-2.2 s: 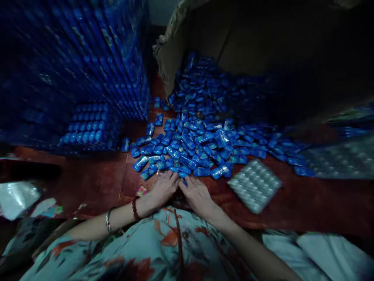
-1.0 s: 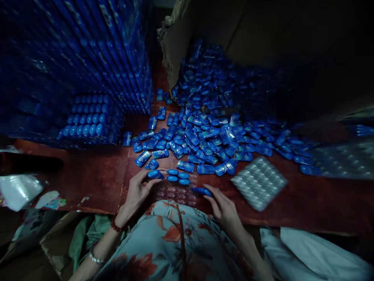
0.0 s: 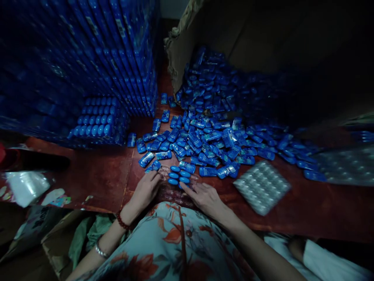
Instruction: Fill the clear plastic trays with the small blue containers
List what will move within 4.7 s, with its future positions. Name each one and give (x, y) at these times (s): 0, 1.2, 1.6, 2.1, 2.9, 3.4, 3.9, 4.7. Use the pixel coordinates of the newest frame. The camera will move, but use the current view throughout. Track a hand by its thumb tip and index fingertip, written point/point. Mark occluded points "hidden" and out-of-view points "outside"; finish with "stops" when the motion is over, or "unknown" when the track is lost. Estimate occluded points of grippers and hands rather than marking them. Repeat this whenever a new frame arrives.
small blue container: (154, 168) (166, 188) (168, 185) (170, 187) (169, 181) stops
small blue container: hidden (185, 191) (182, 186) (180, 187) (181, 182) stops
small blue container: (146, 159) (146, 159) (146, 159) (146, 159) (145, 155) (152, 194) (166, 190) (169, 184)
small blue container: (208, 172) (208, 172) (208, 172) (208, 172) (207, 172) (206, 185) (196, 190) (181, 185)
left hand: (161, 180)/(163, 180) (163, 190)/(162, 189) (167, 187)/(170, 184) (163, 187)/(171, 183) (149, 159)/(142, 158) (149, 197)/(152, 192) (162, 195)/(170, 187) (156, 174)/(162, 168)
right hand: (191, 191)/(181, 184) (194, 196)/(189, 193) (193, 194)/(184, 184) (190, 194)/(179, 186) (211, 176)/(210, 168) (209, 186)/(208, 176) (204, 194)/(201, 189) (185, 193)/(178, 183)

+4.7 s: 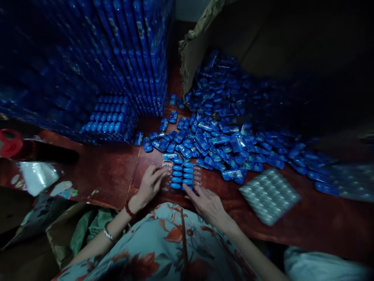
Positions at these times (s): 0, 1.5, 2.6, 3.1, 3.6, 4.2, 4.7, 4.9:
small blue container: hidden (168, 193) hidden hidden (179, 194) stops
small blue container: hidden hidden hidden hidden (172, 153) (164, 155) (166, 160) (163, 160)
small blue container: hidden hidden hidden hidden (205, 162) (215, 175) stops
left hand: (163, 175)/(169, 169) (164, 196)/(169, 191) (186, 175)/(189, 160) (184, 177)/(188, 163) (166, 155)/(174, 149) (163, 161)/(168, 153) (167, 161)/(166, 153) (162, 159)/(161, 152)
right hand: (191, 196)/(184, 186) (199, 208)/(191, 202) (186, 176)/(191, 158) (191, 172)/(191, 156) (213, 166)/(204, 158) (222, 172)/(220, 166) (214, 177)/(215, 171) (217, 175)/(215, 171)

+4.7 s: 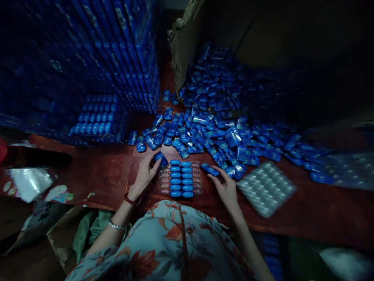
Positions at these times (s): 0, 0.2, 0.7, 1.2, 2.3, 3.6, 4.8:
small blue container: (210, 170) (212, 170) (197, 166) (195, 166) (194, 166) (195, 166) (192, 162)
left hand: (162, 160)/(161, 152) (157, 159)/(156, 151) (157, 163)/(159, 156) (157, 166)/(158, 157) (152, 157)/(149, 166) (156, 167)/(159, 161) (160, 160)/(165, 162)
right hand: (210, 174)/(211, 168) (212, 172)/(211, 167) (202, 169)/(196, 163) (195, 168)/(196, 163) (194, 168)/(195, 166) (194, 169)/(193, 160) (193, 165)/(189, 158)

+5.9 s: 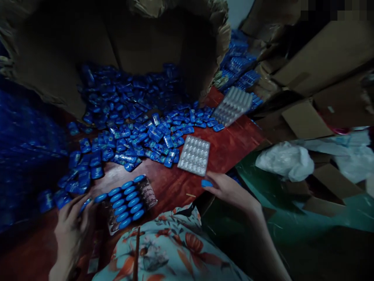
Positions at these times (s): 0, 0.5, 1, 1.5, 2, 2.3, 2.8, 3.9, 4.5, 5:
small blue container: hidden hidden hidden hidden (96, 185) (93, 184) (86, 182) (46, 246) (61, 237) (55, 235)
small blue container: hidden hidden hidden hidden hidden hidden (118, 176) (131, 192) (128, 194) (126, 193)
left hand: (92, 205)/(95, 192) (58, 210)/(40, 200) (107, 174)/(94, 164) (93, 185)/(92, 173) (84, 197)/(84, 190) (99, 185)/(93, 173) (97, 180)/(94, 171) (62, 238)/(59, 236) (96, 228)/(105, 216) (81, 220)/(85, 208)
right hand: (206, 185)/(205, 181) (214, 161)/(214, 160) (143, 152)/(146, 137) (149, 153)/(142, 150) (148, 170)/(145, 161) (137, 169)/(134, 170) (129, 173)/(120, 170) (152, 184)/(137, 187) (144, 189)/(136, 188) (149, 172)/(144, 166)

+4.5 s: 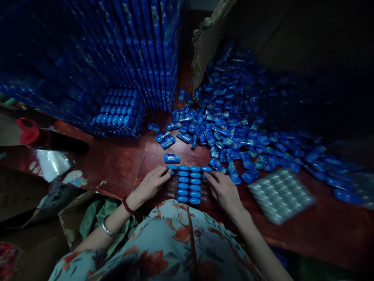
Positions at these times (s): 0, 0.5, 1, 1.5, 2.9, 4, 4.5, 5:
clear plastic tray: (189, 185) (189, 185) (189, 185) (189, 185) (189, 185) (185, 178) stops
small blue container: (172, 158) (172, 158) (160, 159) (168, 176) (170, 169) stops
small blue container: (217, 165) (218, 166) (221, 170) (210, 185) (205, 181) stops
small blue container: (168, 142) (168, 142) (168, 142) (168, 142) (163, 149) (167, 176) (168, 175) (170, 173)
small blue container: hidden hidden hidden (239, 180) (229, 178) (202, 186) (202, 184) hidden
left hand: (167, 177)/(175, 174) (161, 162)/(166, 157) (158, 160)/(160, 159) (161, 181)/(167, 176) (165, 152)/(166, 148) (163, 182)/(171, 178) (163, 180)/(170, 176) (161, 141)/(160, 140)
right hand: (210, 181)/(203, 173) (225, 171)/(221, 162) (223, 177)/(221, 165) (211, 189)/(207, 182) (228, 180)/(233, 174) (207, 193)/(197, 186) (206, 189)/(196, 180) (181, 140)/(178, 140)

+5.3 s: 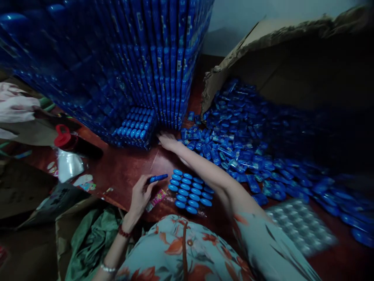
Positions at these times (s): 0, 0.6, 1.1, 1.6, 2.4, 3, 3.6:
small blue container: (158, 179) (168, 194) (175, 193) (180, 192) stops
small blue container: (160, 138) (212, 186) (208, 209) (210, 201) (210, 205) stops
small blue container: hidden hidden hidden hidden (162, 167) (173, 197) (175, 196)
small blue container: hidden (192, 154) (192, 154) (192, 154) (191, 158) (246, 196) (208, 214)
left hand: (155, 181)/(156, 178) (161, 195)/(169, 193) (169, 195)/(175, 196) (182, 163)/(185, 163) (166, 172)/(165, 165) (171, 199)/(176, 196) (170, 202)/(176, 201)
right hand: (160, 142)/(157, 137) (221, 186)/(220, 176) (219, 222)/(204, 207) (222, 213)/(204, 201) (195, 156)/(189, 154) (243, 203)/(243, 195) (221, 229)/(209, 213)

